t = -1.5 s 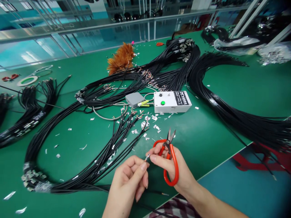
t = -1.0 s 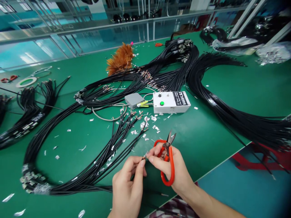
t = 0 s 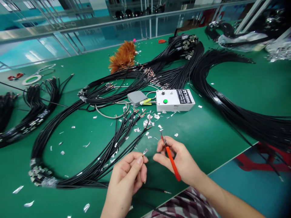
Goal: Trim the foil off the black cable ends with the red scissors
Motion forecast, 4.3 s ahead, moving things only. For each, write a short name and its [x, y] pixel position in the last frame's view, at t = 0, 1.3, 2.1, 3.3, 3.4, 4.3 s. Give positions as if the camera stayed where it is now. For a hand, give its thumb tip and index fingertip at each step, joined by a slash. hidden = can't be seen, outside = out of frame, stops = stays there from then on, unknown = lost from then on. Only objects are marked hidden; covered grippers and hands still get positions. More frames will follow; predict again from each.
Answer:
red scissors: [170, 156] [171, 169] [166, 173] [172, 177] [174, 176] [170, 155]
black cable: [142, 156] [141, 155] [142, 161] [150, 163] [143, 161] [148, 158]
left hand: [145, 155]/[147, 162] [143, 155]/[143, 163] [142, 159]/[146, 171] [149, 168]/[150, 173] [146, 164]/[146, 169] [149, 160]/[148, 164]
right hand: [153, 158]/[160, 154] [154, 176]/[176, 169] [148, 181]/[169, 172] [156, 180]/[177, 178] [158, 178]/[180, 177] [152, 157]/[161, 153]

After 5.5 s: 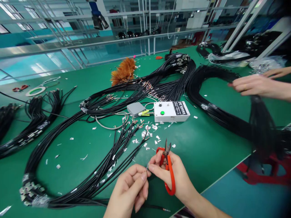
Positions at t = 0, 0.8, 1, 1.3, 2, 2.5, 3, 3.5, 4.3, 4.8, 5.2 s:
red scissors: [167, 165] [165, 170] [164, 176] [158, 169] [150, 174] [152, 174] [153, 174] [155, 172] [174, 147] stops
black cable: [146, 170] [142, 171] [143, 173] [129, 171] [131, 174] [133, 173] [134, 172] [134, 171] [138, 148] [137, 148] hidden
left hand: [149, 170]/[148, 177] [144, 169]/[143, 159] [145, 171]/[146, 162] [131, 170]/[138, 161] [132, 173]/[137, 163] [134, 172]/[139, 163] [135, 171]/[140, 162] [136, 169]/[140, 161] [133, 150]/[133, 139] [128, 156]/[121, 138] [142, 173]/[145, 167]
right hand: [149, 166]/[157, 162] [146, 167]/[156, 166] [148, 170]/[155, 171] [145, 174]/[153, 167] [141, 173]/[154, 173] [142, 172]/[157, 175] [142, 178]/[157, 173] [143, 175]/[159, 173] [172, 133]/[169, 146] [170, 137]/[166, 148] [168, 137]/[166, 148]

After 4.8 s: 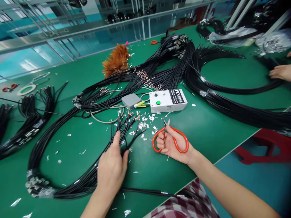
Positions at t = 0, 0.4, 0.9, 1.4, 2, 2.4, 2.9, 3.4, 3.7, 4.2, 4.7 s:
red scissors: [169, 137] [169, 137] [169, 143] [162, 156] [163, 161] [163, 163] [165, 168] [163, 174] [158, 175] [160, 176] [162, 171]
black cable: [155, 192] [155, 192] [153, 198] [140, 170] [137, 169] [139, 173] [140, 171] [132, 169] [134, 169] [133, 169] [129, 172]
left hand: [125, 148]/[116, 131] [139, 163]/[142, 157] [146, 192]/[150, 196] [142, 173]/[146, 172] [139, 172]/[142, 174] [141, 176]/[142, 179] [142, 173]/[144, 174] [136, 170]/[139, 169] [137, 171]/[141, 172] [138, 170]/[138, 175] [133, 171]/[135, 174]
right hand: [166, 127]/[163, 138] [164, 127]/[162, 138] [164, 133]/[160, 147] [150, 161]/[150, 160] [149, 166]/[152, 162] [146, 169]/[153, 163] [145, 165]/[154, 165] [150, 181]/[164, 174] [143, 184]/[162, 174] [144, 187]/[164, 176] [144, 180]/[158, 173]

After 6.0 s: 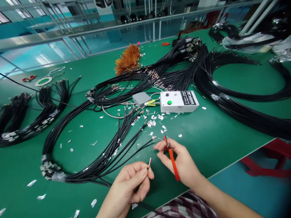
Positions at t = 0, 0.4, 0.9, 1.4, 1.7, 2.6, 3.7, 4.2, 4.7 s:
red scissors: [171, 157] [173, 159] [174, 159] [169, 166] [165, 162] [161, 163] [186, 140] [185, 144] [186, 147]
black cable: [148, 167] [152, 166] [151, 164] [150, 163] [141, 161] [141, 162] hidden [137, 145] hidden
left hand: [151, 167]/[153, 179] [155, 166]/[151, 177] [154, 164]/[150, 175] [152, 166]/[151, 155] [144, 161]/[143, 153] [144, 161]/[143, 153] unknown
right hand: [158, 154]/[159, 151] [154, 162]/[159, 158] [155, 160]/[162, 159] [155, 160]/[160, 164] [153, 163]/[160, 160] [153, 162]/[164, 164] [181, 131]/[177, 144] [178, 134]/[176, 148] [177, 141]/[176, 152]

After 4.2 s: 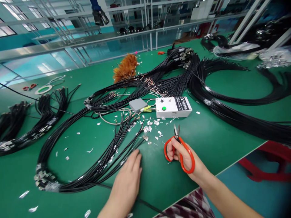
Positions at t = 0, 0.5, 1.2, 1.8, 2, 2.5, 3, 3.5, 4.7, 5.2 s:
red scissors: [179, 149] [180, 153] [179, 165] [180, 164] [181, 167] [185, 166] [180, 169] [174, 177] [181, 164] [181, 164]
black cable: hidden hidden [160, 168] [160, 168] [159, 167] [161, 168] [154, 166] [156, 168] stops
right hand: [171, 139]/[170, 153] [171, 147]/[171, 157] [166, 171]/[167, 171] [168, 168]/[168, 164] [167, 171]/[168, 165] [165, 168]/[171, 165] [165, 173]/[173, 168] [160, 190]/[178, 180] [161, 168]/[168, 165] [159, 165]/[169, 164]

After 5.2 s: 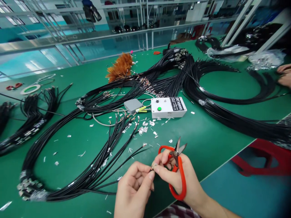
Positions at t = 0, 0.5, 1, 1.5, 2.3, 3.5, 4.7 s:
red scissors: [176, 165] [168, 161] [178, 158] [176, 164] [177, 166] [171, 161] [174, 165]
left hand: [156, 169]/[152, 176] [157, 174]/[157, 187] [157, 168]/[151, 177] [158, 168]/[152, 176] [156, 168]/[153, 177] [156, 169]/[152, 178] [156, 169]/[151, 176]
right hand: [153, 167]/[163, 165] [153, 167]/[159, 163] [161, 157]/[164, 156] [157, 165]/[163, 164] [159, 166]/[163, 166] [156, 168]/[160, 162] [155, 167]/[163, 166]

